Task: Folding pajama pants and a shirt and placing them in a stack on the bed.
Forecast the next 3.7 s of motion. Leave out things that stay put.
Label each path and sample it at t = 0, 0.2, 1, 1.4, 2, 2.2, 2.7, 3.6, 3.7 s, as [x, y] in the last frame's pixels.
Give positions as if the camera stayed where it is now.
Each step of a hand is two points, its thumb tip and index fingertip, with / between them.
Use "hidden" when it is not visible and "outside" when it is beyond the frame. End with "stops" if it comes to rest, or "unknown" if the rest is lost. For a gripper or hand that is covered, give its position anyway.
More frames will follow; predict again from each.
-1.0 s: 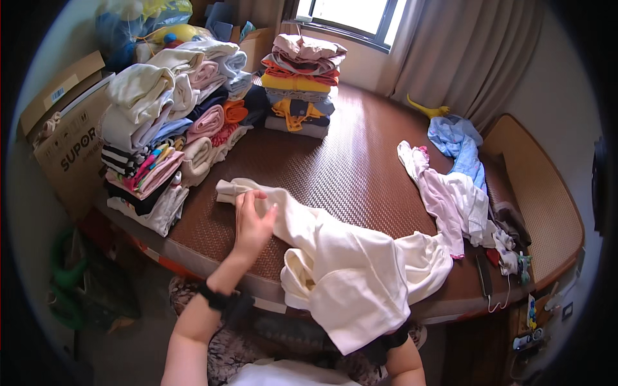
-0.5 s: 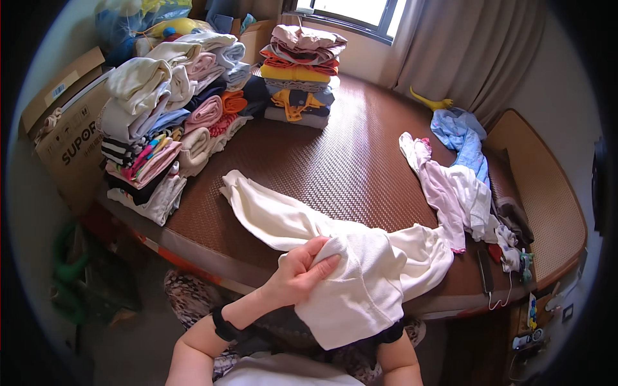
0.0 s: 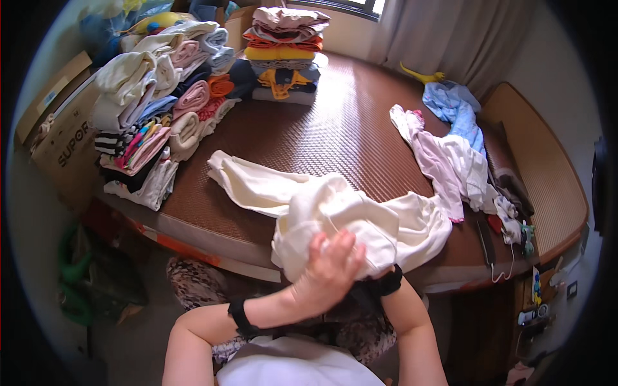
cream white pajama garment: [333, 222] [346, 218] [335, 216] [336, 231] [322, 230] [323, 226] [323, 220] [362, 228] [361, 226]
left hand: [350, 273]/[362, 247] [311, 210]/[318, 186] [328, 234]/[322, 223] [302, 248]/[308, 243] [295, 214]/[297, 224] [323, 236]/[315, 248] [292, 198]/[291, 191] [352, 244]/[339, 241] [363, 249]/[350, 246]
right hand: [342, 229]/[340, 208] [335, 218]/[331, 209] [352, 257]/[360, 248] [365, 272]/[377, 268] [330, 265]/[327, 255] [320, 253]/[319, 227] [324, 231]/[325, 218] [430, 210]/[414, 219] [431, 210]/[416, 220]

